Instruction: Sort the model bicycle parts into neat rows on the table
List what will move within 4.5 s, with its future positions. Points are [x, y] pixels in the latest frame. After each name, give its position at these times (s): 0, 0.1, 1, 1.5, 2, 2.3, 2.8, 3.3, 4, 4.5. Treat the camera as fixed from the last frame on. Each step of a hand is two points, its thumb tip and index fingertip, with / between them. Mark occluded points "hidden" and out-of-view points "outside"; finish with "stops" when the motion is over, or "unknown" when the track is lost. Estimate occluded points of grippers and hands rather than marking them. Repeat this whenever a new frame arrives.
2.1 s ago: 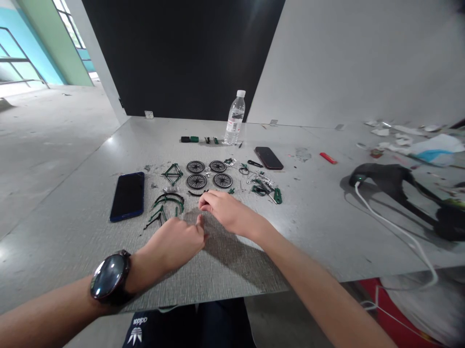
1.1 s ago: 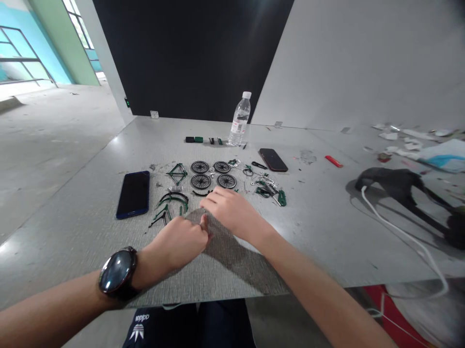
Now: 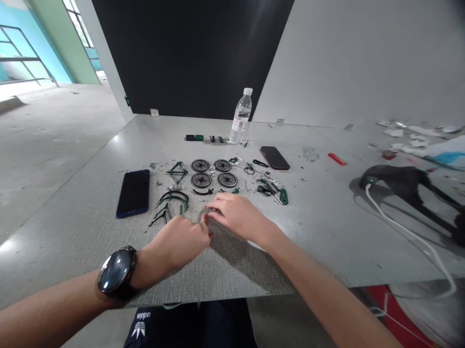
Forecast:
left hand: [201, 233]/[207, 218] [201, 233]/[207, 217] [202, 233]/[204, 221] [203, 234]/[208, 216] [202, 233]/[208, 216] [204, 234]/[208, 214] [201, 233]/[207, 217] [197, 227]/[201, 209] [198, 225]/[199, 208] [201, 220]/[197, 211]
right hand: [211, 212]/[206, 210] [211, 211]/[207, 209] [210, 210]/[208, 213] [211, 209]/[210, 212] [214, 207]/[212, 208] [215, 213]/[215, 219] [213, 213]/[212, 217] stops

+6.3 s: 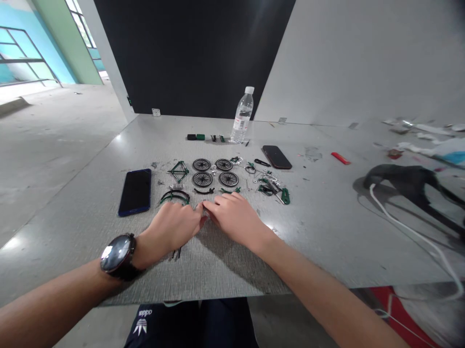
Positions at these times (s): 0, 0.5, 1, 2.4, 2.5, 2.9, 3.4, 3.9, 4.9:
small silver pin: hidden hidden hidden hidden hidden hidden hidden [288, 194] [209, 209]
left hand: [201, 216]/[197, 206] [202, 216]/[197, 207] [205, 217]/[195, 219] [218, 258]/[202, 266] stops
right hand: [212, 210]/[208, 210] [212, 210]/[209, 211] [218, 199]/[219, 207] [271, 177]/[270, 180] [274, 175]/[272, 179] [282, 175]/[279, 178] [283, 179]/[281, 180] [289, 196]/[289, 195] [217, 204]/[208, 212]

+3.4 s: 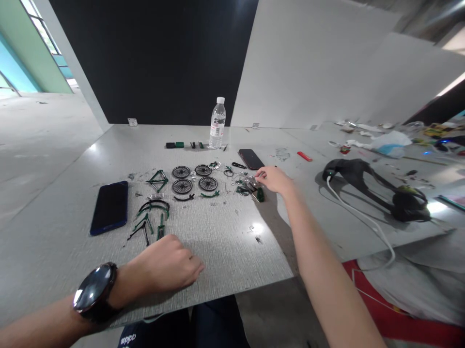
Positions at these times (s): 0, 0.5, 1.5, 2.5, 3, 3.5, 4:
small silver pin: hidden [262, 192] [187, 214] [193, 216] [188, 220] [186, 215] [184, 211]
left hand: [198, 263]/[185, 271] [196, 264]/[185, 271] [197, 262]/[184, 269] [198, 247]/[184, 250] [182, 236]/[186, 219] [183, 232]/[184, 216] [181, 226]/[181, 214]
right hand: [257, 178]/[256, 179] [263, 193]/[263, 193] [195, 209]/[186, 217] [199, 215]/[200, 225] [194, 223]/[202, 229] [194, 219]/[200, 225] [196, 217]/[193, 217]

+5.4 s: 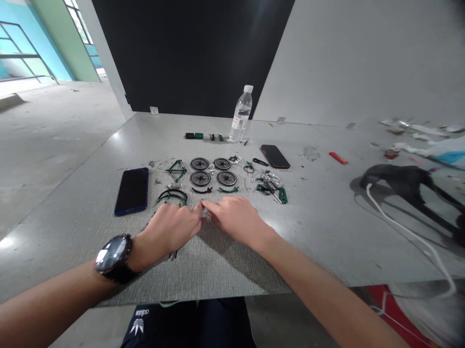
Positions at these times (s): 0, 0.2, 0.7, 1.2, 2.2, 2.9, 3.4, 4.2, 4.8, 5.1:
left hand: [197, 218]/[199, 203] [197, 219]/[199, 203] [197, 219]/[198, 203] [209, 224]/[198, 224] [212, 253]/[199, 261] stops
right hand: [215, 211]/[208, 207] [216, 211]/[207, 207] [216, 211]/[207, 206] [234, 187]/[234, 196] [263, 173]/[255, 165] [260, 179]/[258, 179] [272, 183]/[271, 180] [272, 176]/[269, 173] [281, 178]/[273, 176] [281, 188]/[282, 187]

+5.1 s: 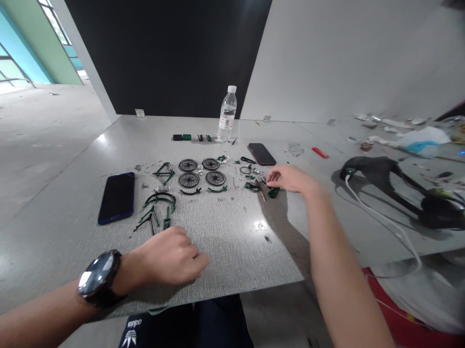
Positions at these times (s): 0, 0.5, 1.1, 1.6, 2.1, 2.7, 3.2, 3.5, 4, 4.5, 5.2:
small silver pin: hidden [264, 187] [239, 170] [194, 205] [193, 206] [194, 209] [193, 206] stops
left hand: [201, 255]/[190, 265] [202, 255]/[189, 265] [202, 257]/[189, 266] [199, 257]/[188, 265] [203, 247]/[189, 256] [190, 224]/[192, 210] [187, 221]/[190, 206] stops
right hand: [269, 184]/[269, 183] [266, 186]/[268, 189] [245, 169]/[237, 172] [200, 205]/[194, 210] [199, 204]/[195, 204] [201, 214]/[210, 220] [199, 211]/[205, 216] [200, 210]/[204, 214] stops

